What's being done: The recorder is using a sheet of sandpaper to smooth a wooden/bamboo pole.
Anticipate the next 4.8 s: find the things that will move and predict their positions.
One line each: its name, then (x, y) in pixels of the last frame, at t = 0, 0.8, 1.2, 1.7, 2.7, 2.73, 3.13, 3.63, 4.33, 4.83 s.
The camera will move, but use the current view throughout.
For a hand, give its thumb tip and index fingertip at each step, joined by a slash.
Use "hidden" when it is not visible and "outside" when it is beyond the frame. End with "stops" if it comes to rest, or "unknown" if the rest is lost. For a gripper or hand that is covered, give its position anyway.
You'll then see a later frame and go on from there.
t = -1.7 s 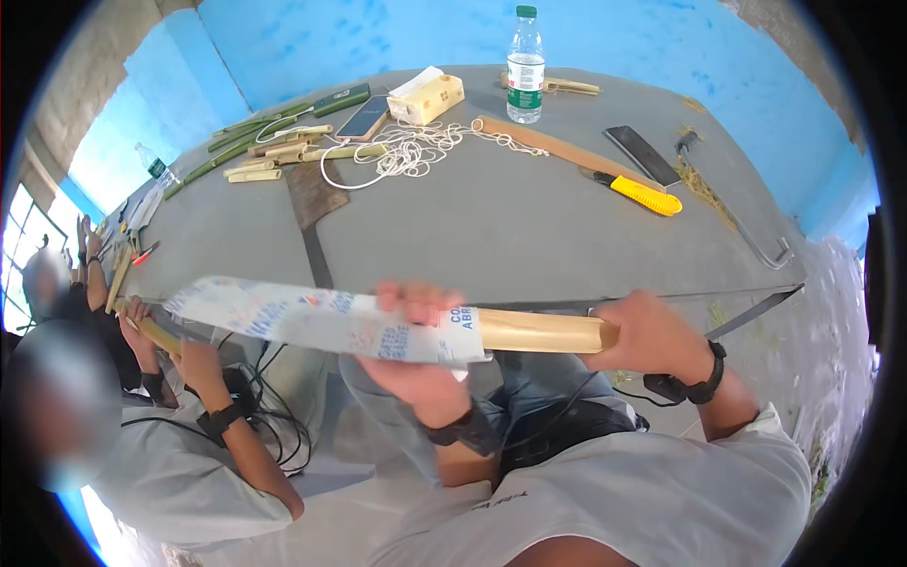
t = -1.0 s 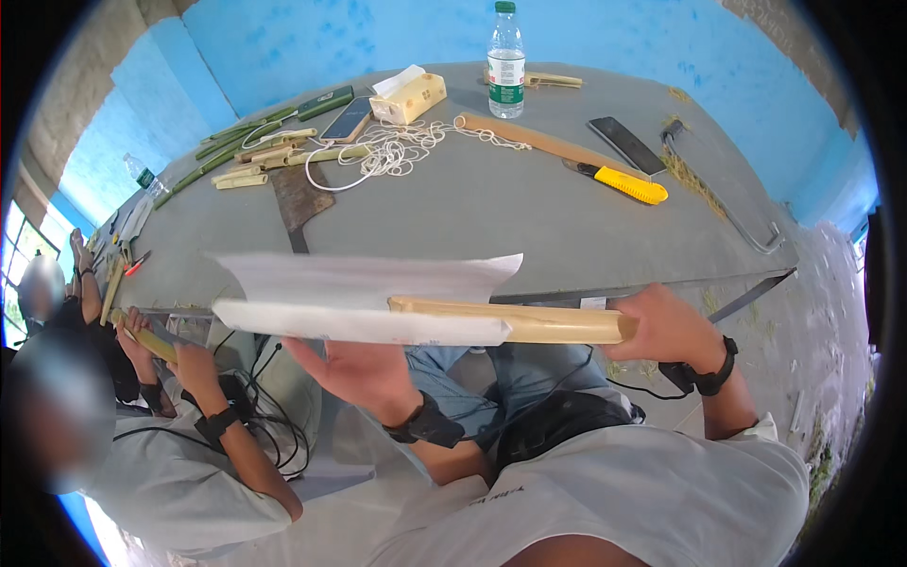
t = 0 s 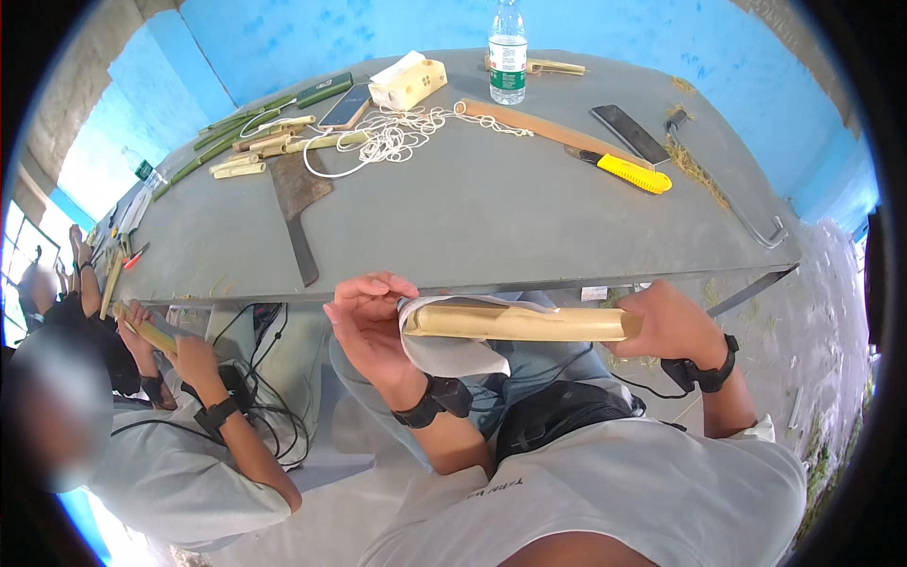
printed sandpaper sheet: (442, 354) (363, 313) (373, 304) (403, 333) (413, 333) (407, 328) (456, 350) (462, 349) (457, 365) (438, 329)
split bamboo piece: (522, 323) (555, 344) (556, 343) (524, 339) (505, 340) (506, 338) hidden hidden hidden hidden
left hand: (322, 313)/(380, 291) (332, 340)/(366, 284) (340, 323)/(372, 286) (310, 328)/(340, 303) (287, 331)/(305, 321) (287, 331)/(302, 322) (319, 314)/(336, 303) (326, 310)/(337, 306) (323, 320)/(325, 312) (413, 300)/(443, 270)
right hand: (614, 349)/(625, 325) (582, 373)/(597, 352) (579, 373)/(593, 355) (581, 373)/(594, 353) (603, 362)/(613, 341) (603, 362)/(615, 341) (589, 361)/(593, 341) (590, 363)/(595, 340) (597, 361)/(595, 336) (577, 349)/(585, 325)

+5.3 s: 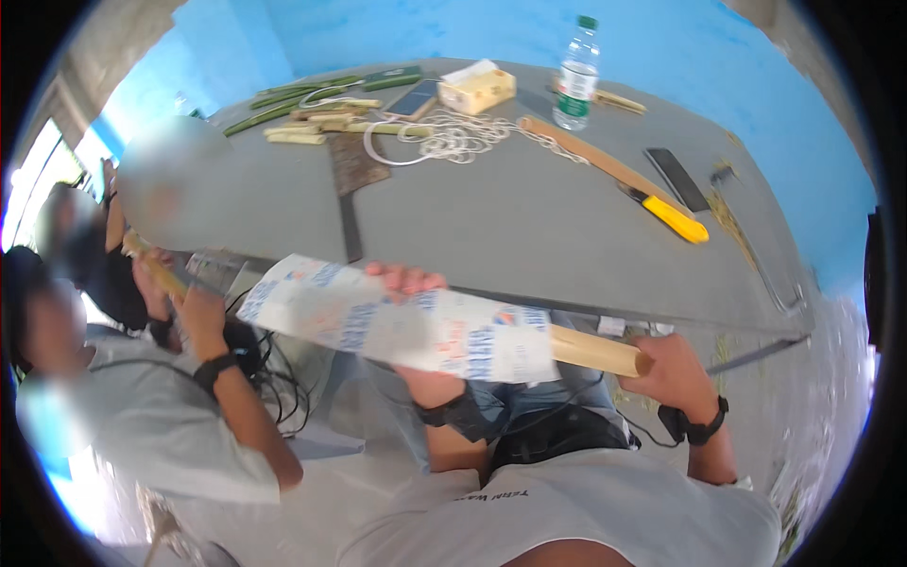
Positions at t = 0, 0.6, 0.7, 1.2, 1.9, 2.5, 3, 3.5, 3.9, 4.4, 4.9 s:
printed sandpaper sheet: (401, 325) (549, 287) (538, 324) (551, 473) (571, 507) (511, 387) (552, 428) (511, 437) (454, 432) (443, 492) (498, 481)
split bamboo piece: (584, 349) hidden hidden hidden (686, 383) hidden hidden hidden hidden (662, 397) (657, 396)
left hand: (354, 301)/(375, 275) (494, 268)/(536, 252) (447, 290)/(499, 266) (276, 432)/(375, 464) (334, 543)/(426, 493) (383, 461)/(346, 427) (415, 468)/(392, 380) (280, 467)/(421, 371) (437, 428)/(465, 379) (333, 475)/(379, 448) (410, 495)/(426, 457)
right hand: (623, 380)/(635, 359) (635, 365)/(642, 339) (643, 375)/(648, 348) (671, 404)/(685, 387) (663, 407)/(686, 371) (668, 397)/(677, 360) (683, 375)/(690, 342) (667, 398)/(664, 347) (629, 413)/(616, 365) (662, 423)/(658, 388) (660, 423)/(655, 388)

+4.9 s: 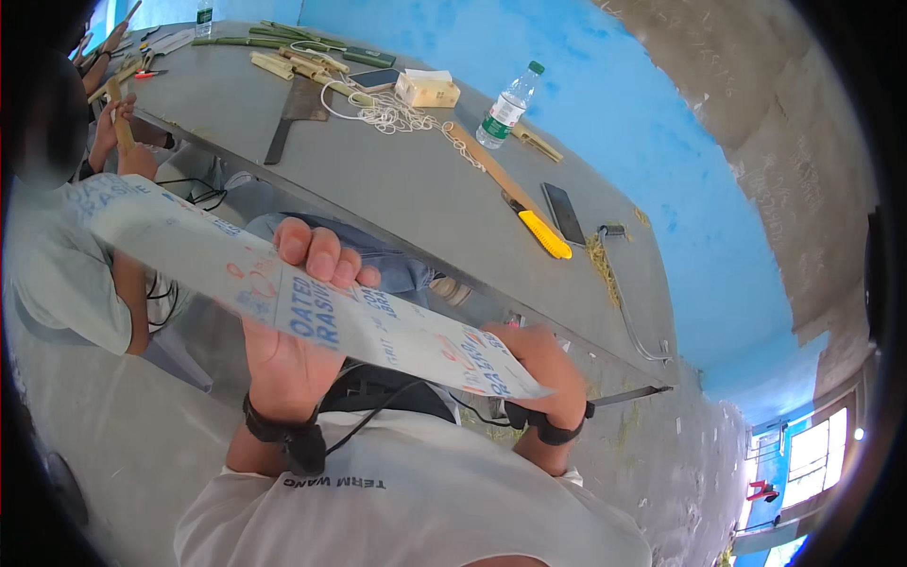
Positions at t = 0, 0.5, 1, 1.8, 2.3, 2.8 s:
printed sandpaper sheet: (305, 301) (276, 274) (322, 288) (435, 218) (432, 229) (515, 289)
split bamboo piece: (482, 358) (478, 357) (492, 340) (511, 315) (514, 324) (526, 343)
left hand: (235, 265)/(259, 253) (196, 240)/(235, 228) (250, 253)/(264, 244) (372, 140)/(415, 137) (393, 162)/(431, 161) (417, 171)/(464, 164)
right hand: (481, 385)/(481, 350) (491, 382)/(495, 354) (461, 371)/(470, 352) (504, 322)/(519, 314) (501, 339)/(511, 317) (505, 338)/(521, 322)

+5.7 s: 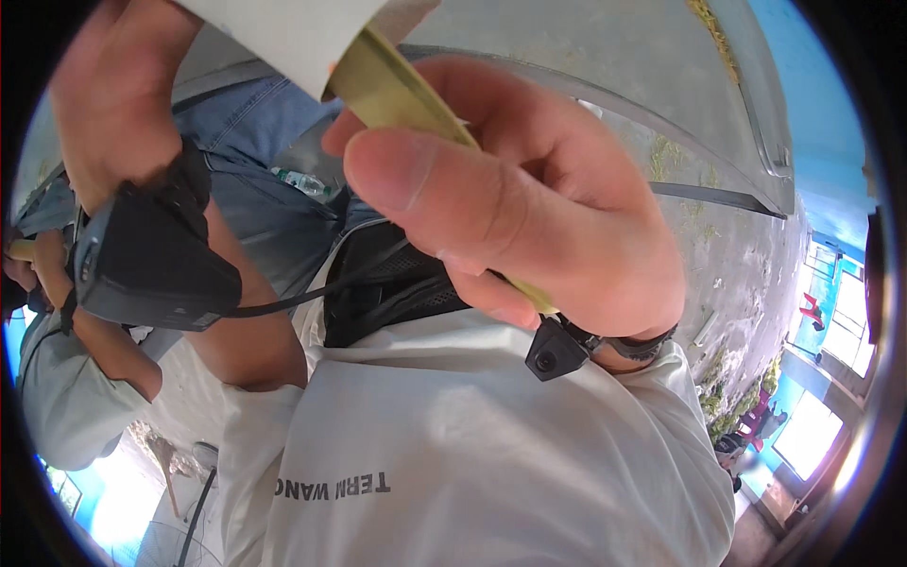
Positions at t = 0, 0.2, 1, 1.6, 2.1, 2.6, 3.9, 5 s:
printed sandpaper sheet: hidden hidden (294, 15) (63, 153) (184, 80) hidden hidden hidden
split bamboo piece: (394, 94) (402, 136) (406, 187) (324, 157) (464, 147) (345, 146) hidden hidden
right hand: (358, 162)/(356, 177) (374, 195)/(360, 163) (346, 250)/(373, 199) (477, 231)/(493, 189) (479, 192)/(489, 165) (558, 218)/(573, 191) unknown

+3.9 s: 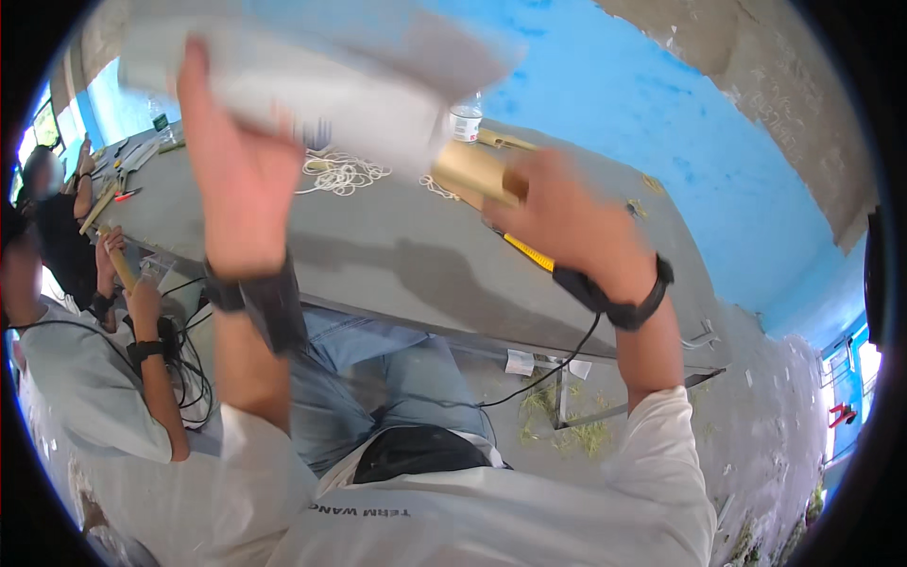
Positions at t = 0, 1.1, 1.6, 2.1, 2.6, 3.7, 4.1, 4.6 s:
printed sandpaper sheet: (326, 85) (473, 31) (477, 29) (485, 27) (469, 28) (473, 34) (466, 30) (480, 41)
split bamboo piece: (468, 169) (592, 140) (565, 139) (577, 137) (571, 130) (558, 129) (555, 132) (548, 126)
left hand: (198, 44)/(236, 28) (412, 1)/(466, 6) outside outside outside/(432, 5) outside outside outside
right hand: (491, 204)/(515, 198) (579, 141)/(585, 129) (553, 132)/(567, 130) (560, 132)/(575, 130) (544, 123)/(564, 122) (540, 131)/(559, 132) (535, 133)/(548, 129) (523, 126)/(545, 129)

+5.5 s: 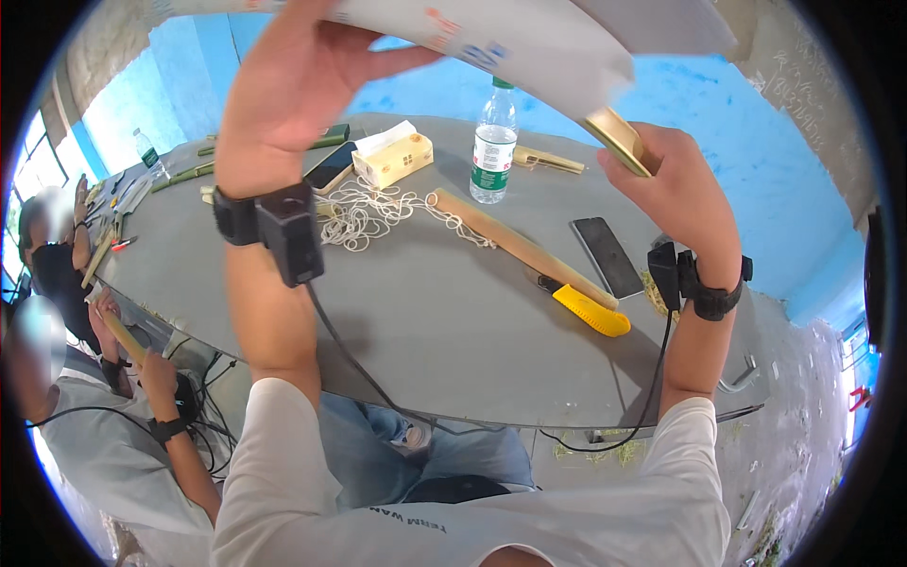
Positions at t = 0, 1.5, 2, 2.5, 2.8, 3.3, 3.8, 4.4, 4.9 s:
printed sandpaper sheet: (517, 31) (573, 59) (572, 69) (609, 95) (604, 90) (626, 107) (565, 88) (578, 79) (561, 51)
split bamboo piece: (612, 136) (616, 157) (616, 152) (620, 172) (624, 166) (622, 184) (598, 143) (626, 145) (623, 184)
right hand: (606, 164)/(621, 162) (593, 163)/(608, 157) (589, 161)/(607, 159) (575, 161)/(589, 145) (585, 162)/(599, 149) (578, 159)/(589, 141) (577, 166)/(604, 169) (593, 161)/(614, 161) (573, 167)/(588, 158)

